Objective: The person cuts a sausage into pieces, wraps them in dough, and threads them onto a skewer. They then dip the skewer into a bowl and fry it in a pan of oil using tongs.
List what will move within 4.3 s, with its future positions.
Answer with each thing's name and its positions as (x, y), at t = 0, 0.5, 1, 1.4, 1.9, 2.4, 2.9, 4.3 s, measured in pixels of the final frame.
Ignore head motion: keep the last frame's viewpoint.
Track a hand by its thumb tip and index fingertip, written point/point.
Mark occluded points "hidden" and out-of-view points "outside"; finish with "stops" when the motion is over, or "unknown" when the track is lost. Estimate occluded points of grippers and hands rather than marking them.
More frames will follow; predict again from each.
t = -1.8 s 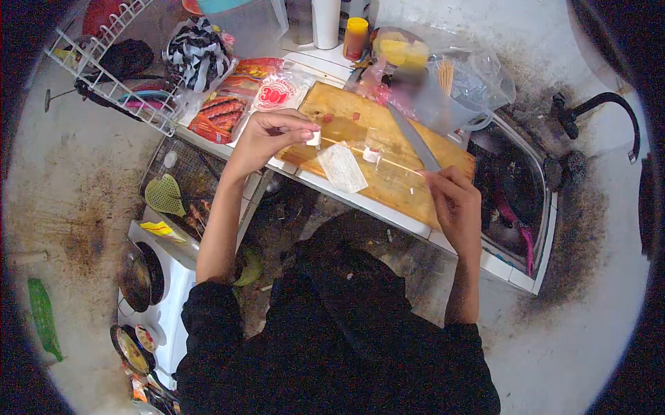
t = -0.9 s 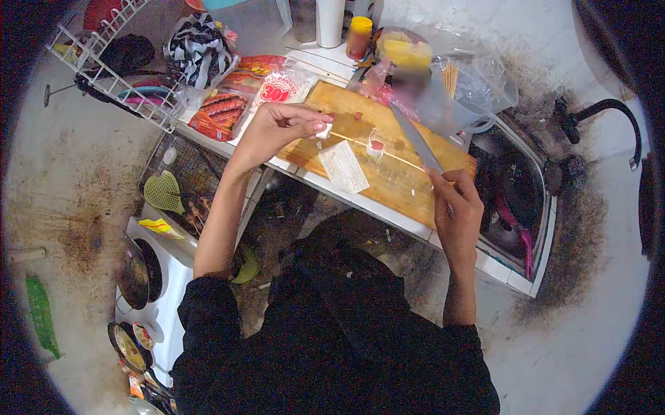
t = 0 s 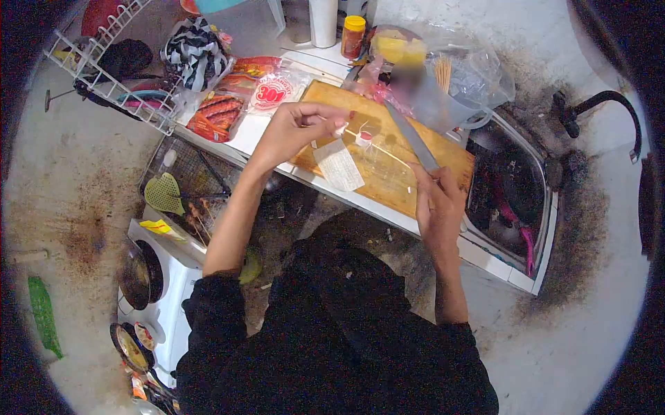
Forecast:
bamboo skewer with wrapped sausage: (380, 148) (396, 145) (388, 152) (393, 159) stops
dough-wrapped sausage piece: (340, 127) (374, 108) (367, 128) stops
left hand: (339, 127)/(341, 116) (339, 130)/(335, 104) (322, 124)/(323, 108) (327, 121)/(326, 114) (350, 129)/(351, 113) (361, 131)/(366, 123) (362, 132)/(369, 126) (355, 115)/(356, 108)
right hand: (421, 184)/(415, 165) (415, 182)/(410, 172) (417, 182)/(416, 168) (446, 205)/(453, 181) (441, 198)/(450, 181) (412, 191)/(422, 184) (411, 190)/(424, 182) (440, 197)/(442, 178)

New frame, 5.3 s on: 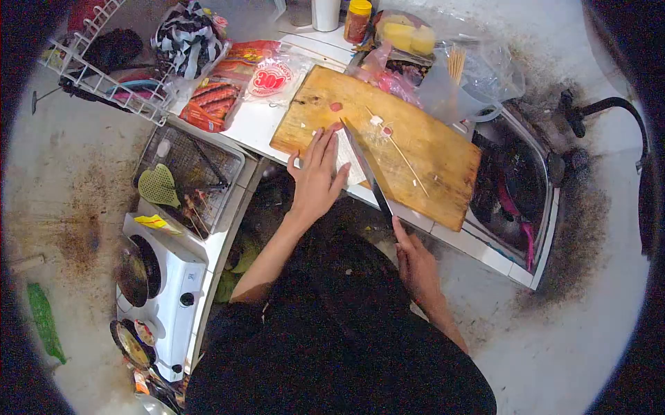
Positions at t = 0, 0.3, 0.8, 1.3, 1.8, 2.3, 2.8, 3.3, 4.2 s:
large kitchen knife: (374, 187) (372, 187) (370, 184) (362, 167) (381, 186) (372, 191) (366, 171) (418, 167) (440, 156)
white dough strip: hidden hidden hidden hidden hidden hidden (351, 148) (351, 148) (381, 121)
round sausage slice: (337, 126) (337, 126) (337, 126) (337, 126) (337, 126) (337, 126) (338, 118) (338, 110) (366, 107)
round sausage slice: (336, 106) (336, 106) (336, 106) (336, 106) (347, 115) (346, 126) (334, 114) stops
right hand: (400, 248)/(397, 218) (398, 255)/(393, 220) (397, 255)/(391, 220) (386, 228)/(383, 195) (401, 244)/(401, 212) (390, 256)/(391, 224) (388, 222)/(390, 192) (435, 215)/(440, 195) (444, 180)/(452, 165)

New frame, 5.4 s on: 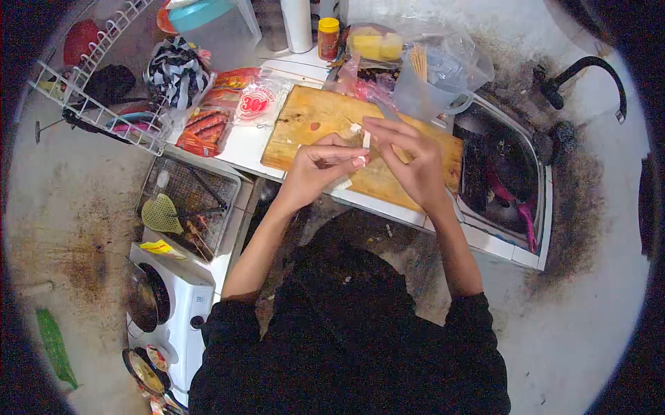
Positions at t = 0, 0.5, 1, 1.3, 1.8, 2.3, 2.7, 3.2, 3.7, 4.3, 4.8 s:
white dough strip: (366, 141) (367, 146) (375, 154) (372, 162) (373, 163) (361, 160) (363, 160) (362, 158) (364, 169) (352, 163) (358, 173)
left hand: (360, 166)/(365, 153) (357, 162)/(342, 127) (363, 161)/(331, 122) (361, 160)/(332, 129) (356, 159)/(326, 129) (348, 159)/(336, 141) (357, 163)/(332, 130) (351, 158)/(334, 131) (354, 166)/(339, 134) (344, 163)/(326, 131) (352, 173)/(332, 135)
right hand: (379, 145)/(370, 127) (372, 152)/(376, 117) (376, 158)/(386, 129) (376, 170)/(389, 143) (371, 176)/(398, 149) (366, 178)/(373, 166) (365, 181)/(386, 160) (377, 170)/(395, 149) (380, 174)/(384, 158) (378, 179)/(391, 142) (375, 172)/(382, 145)

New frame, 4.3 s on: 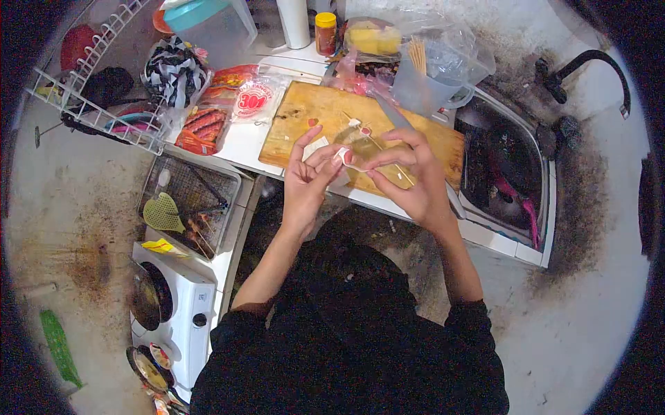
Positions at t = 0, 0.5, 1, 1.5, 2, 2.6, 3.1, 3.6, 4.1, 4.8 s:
bamboo skewer with wrapped sausage: (378, 144) (378, 144) (378, 144) (378, 144) (376, 143) (349, 166) (347, 167) (347, 166) (350, 164) (355, 167)
dough-wrapped sausage piece: (354, 122) (354, 122) (354, 122) (354, 122) (350, 127) (319, 139) (319, 140) (320, 136) (328, 133) (335, 137)
white dough strip: (346, 159) (353, 169) (350, 171) (347, 169) (318, 143) (292, 123) (291, 122) (301, 123) (309, 120) (318, 123)
round sausage slice: (347, 157) (355, 170) (353, 172) (348, 169) (316, 143) (292, 123) (291, 123) (301, 123) (309, 120) (318, 123)
left hand: (339, 159)/(321, 127) (348, 169)/(327, 131) (345, 173)/(342, 151) (351, 177)/(349, 159) (321, 150)/(313, 136) (291, 130)/(284, 120) (289, 133)/(282, 120) (298, 133)/(294, 124) (308, 134)/(300, 120) (330, 136)/(306, 109)
right hand: (374, 175)/(387, 137) (371, 167)/(378, 140) (366, 171)/(373, 131) (365, 169)/(372, 145) (395, 154)/(392, 148) (374, 186)/(368, 178) (374, 188)/(368, 181) (368, 187)/(362, 180) stops

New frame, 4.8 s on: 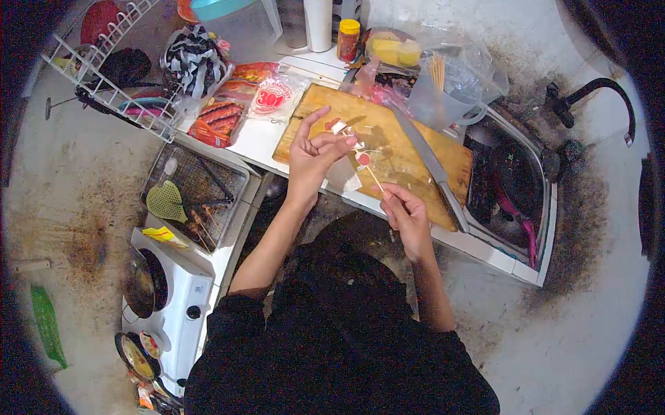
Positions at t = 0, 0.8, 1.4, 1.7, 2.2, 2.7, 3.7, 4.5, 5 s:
bamboo skewer with wrapped sausage: (371, 173) (372, 172) (362, 172) (306, 170) (183, 346) (166, 388) (146, 381) (146, 371) (142, 374)
dough-wrapped sausage piece: (353, 142) (355, 146) (344, 148) (286, 145) (157, 330) (148, 380) (132, 372) (132, 360) (128, 364)
white dough strip: (339, 128) (341, 130) (335, 136) (284, 130) (152, 316) (145, 373) (131, 365) (132, 352) (127, 356)
round sausage slice: (339, 128) (341, 130) (335, 136) (284, 130) (152, 316) (145, 373) (131, 365) (129, 359) (127, 356)
red plastic spoon: hidden hidden hidden hidden (150, 341) (150, 341) (154, 347) (124, 354) (148, 350)
left hand: (351, 141)/(329, 112) (349, 143)/(337, 112) (331, 139)/(319, 115) (252, 169)/(256, 155) (214, 354)/(211, 343) (182, 390)/(181, 384) (160, 386)/(159, 381) (158, 378)/(159, 372) (155, 382)/(157, 376)
right hand: (385, 194)/(374, 187) (387, 194)/(378, 188) (381, 192)/(372, 188) (324, 193)/(315, 189) (193, 345)/(193, 342) (158, 354)/(159, 343) (148, 337)/(152, 338) (124, 354)/(124, 352) (145, 348)/(146, 345)

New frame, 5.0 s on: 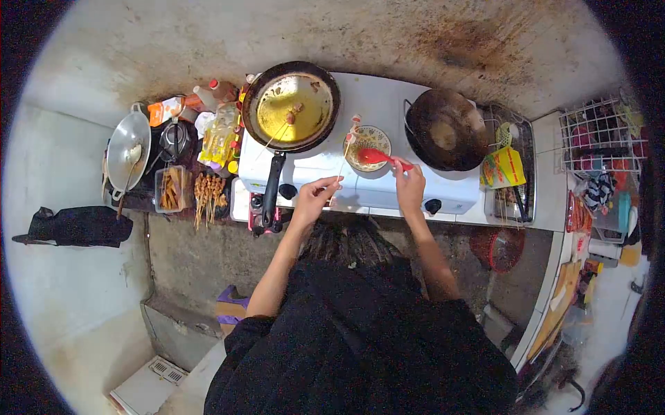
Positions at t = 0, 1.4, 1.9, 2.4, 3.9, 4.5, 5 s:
bamboo skewer with wrapped sausage: (345, 159) (355, 156) (351, 154) (351, 151) (338, 157) (351, 163) (353, 170)
dough-wrapped sausage piece: (354, 129) (366, 126) (363, 123) (360, 119) (343, 124) (360, 133) (364, 140)
white dough strip: (356, 119) hidden (366, 115) (362, 109) (346, 115) (365, 122) (369, 132)
round sausage slice: (356, 119) hidden (366, 115) (362, 109) (346, 115) (365, 122) (369, 132)
red plastic spoon: (382, 159) (402, 130) (396, 137) (395, 134) (392, 147) (399, 125) (412, 132)
left hand: (337, 184)/(341, 180) (344, 182)/(351, 175) (341, 182)/(348, 174) (340, 179)/(350, 169) (332, 182)/(340, 176) (342, 191)/(349, 187) (345, 192)/(349, 188)
right hand: (397, 163)/(395, 158) (424, 145)/(420, 138) (422, 152)/(419, 146) (418, 156)/(415, 147) (419, 150)/(407, 149) (419, 139)/(415, 132) (427, 143)/(422, 139)

